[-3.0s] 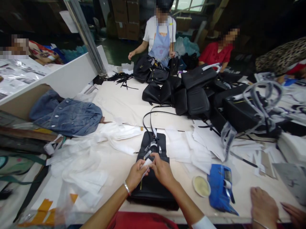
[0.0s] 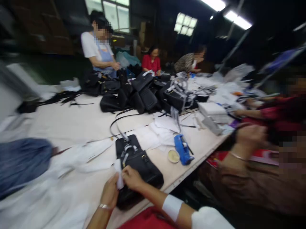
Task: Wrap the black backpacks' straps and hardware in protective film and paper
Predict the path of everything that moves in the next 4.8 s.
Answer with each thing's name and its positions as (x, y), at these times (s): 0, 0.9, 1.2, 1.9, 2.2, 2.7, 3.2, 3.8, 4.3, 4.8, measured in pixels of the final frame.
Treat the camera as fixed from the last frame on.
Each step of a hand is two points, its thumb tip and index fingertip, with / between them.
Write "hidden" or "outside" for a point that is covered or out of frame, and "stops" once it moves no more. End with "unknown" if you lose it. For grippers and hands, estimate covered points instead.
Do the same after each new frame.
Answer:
white foam wrapping sheet: (119, 174) (117, 176) (121, 174) (121, 174) (121, 175) (122, 173) (122, 175) (120, 176) (120, 177) (126, 172)
left hand: (128, 168)/(130, 168) (124, 174)/(124, 173) (127, 173)/(127, 174) (127, 173)/(127, 174) (127, 174)/(127, 175) (125, 178)/(125, 175) (124, 178)/(123, 176) (121, 169)/(124, 173) (121, 170)/(125, 171) (124, 180)/(121, 170)
right hand: (125, 176)/(123, 175) (169, 156)/(166, 154) (191, 152)/(192, 156) (193, 161)/(194, 163) (191, 166)/(191, 168) (126, 173)/(122, 176) (125, 174)/(122, 167) (122, 172)/(121, 158) (123, 172)/(118, 167) (145, 162)/(148, 158)

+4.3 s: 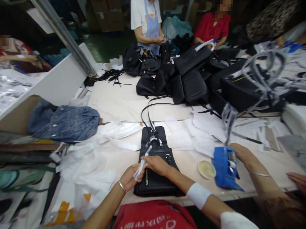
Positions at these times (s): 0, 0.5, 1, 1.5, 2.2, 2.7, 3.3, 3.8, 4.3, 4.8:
black backpack with gold zipper: (158, 160) (158, 166) (160, 166) (153, 165) stops
white foam wrapping sheet: (141, 169) (146, 165) (137, 167) stops
white foam wrapping sheet: hidden hidden (176, 132) (176, 126) (174, 145) (175, 175) (189, 176) (196, 174) (195, 171) (195, 172)
left hand: (142, 166)/(145, 168) (143, 175)/(142, 162) (160, 168)/(160, 162) (167, 152)/(170, 153) (171, 153)/(174, 153) (175, 161)/(177, 155) (182, 165)/(180, 158) (185, 165)/(183, 158) (185, 168)/(184, 160) (188, 168)/(184, 159)
right hand: (144, 167)/(140, 160) (168, 166)/(173, 162) (171, 169)/(171, 169) (176, 126)/(178, 123) (177, 150)/(173, 145) (179, 172)/(175, 162) (186, 172)/(181, 165) (191, 166)/(190, 160) (189, 163)/(189, 161) (188, 160)/(187, 158)

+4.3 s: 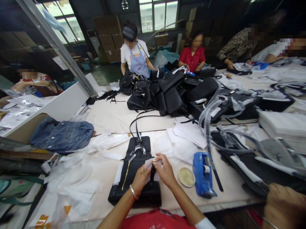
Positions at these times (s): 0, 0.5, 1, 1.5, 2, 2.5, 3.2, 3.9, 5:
white foam wrapping sheet: (152, 165) (153, 167) (154, 168) (154, 167) (155, 166) (154, 167) (159, 164) (160, 172) (156, 180)
left hand: (151, 167)/(154, 161) (152, 166)/(154, 160) (155, 166)/(155, 159) (156, 163)/(156, 157) (159, 164)/(157, 157) (160, 165)/(160, 161) (160, 164)/(162, 165) (163, 164)/(161, 162) (160, 169)/(160, 169)
right hand: (156, 163)/(157, 161) (156, 161)/(157, 159) (156, 160)/(158, 156) (159, 164)/(155, 159) (158, 159)/(157, 160) (161, 160)/(161, 164) (161, 158)/(162, 162) (163, 163)/(164, 164) (215, 191)/(215, 198)

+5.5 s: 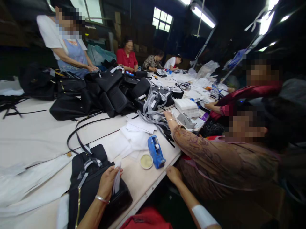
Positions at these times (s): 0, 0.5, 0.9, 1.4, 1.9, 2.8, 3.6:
white foam wrapping sheet: (117, 179) (115, 175) (114, 174) (115, 171) (116, 172) (111, 178) (121, 173)
left hand: (121, 167)/(121, 169) (120, 166)/(119, 168) (116, 163)/(117, 166) (117, 160)/(117, 162) (113, 171)/(118, 173) (115, 175)/(117, 179) (126, 176)/(125, 177)

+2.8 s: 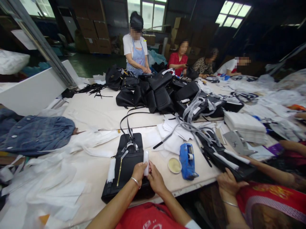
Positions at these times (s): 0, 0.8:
white foam wrapping sheet: (146, 163) (153, 163)
left hand: (150, 162)/(150, 166) (158, 167)/(156, 169)
right hand: (150, 174)/(149, 161) (153, 163)/(154, 160)

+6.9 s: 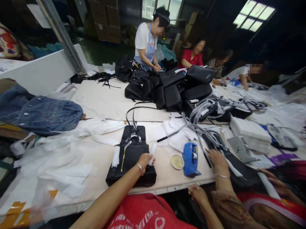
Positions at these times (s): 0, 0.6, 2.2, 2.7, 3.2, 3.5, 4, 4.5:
black backpack with gold zipper: (132, 158) (132, 158) (132, 158) (134, 148) (132, 153) (134, 147) (134, 148) (137, 155)
right hand: (188, 181)/(190, 188) (157, 156)/(154, 157) unknown

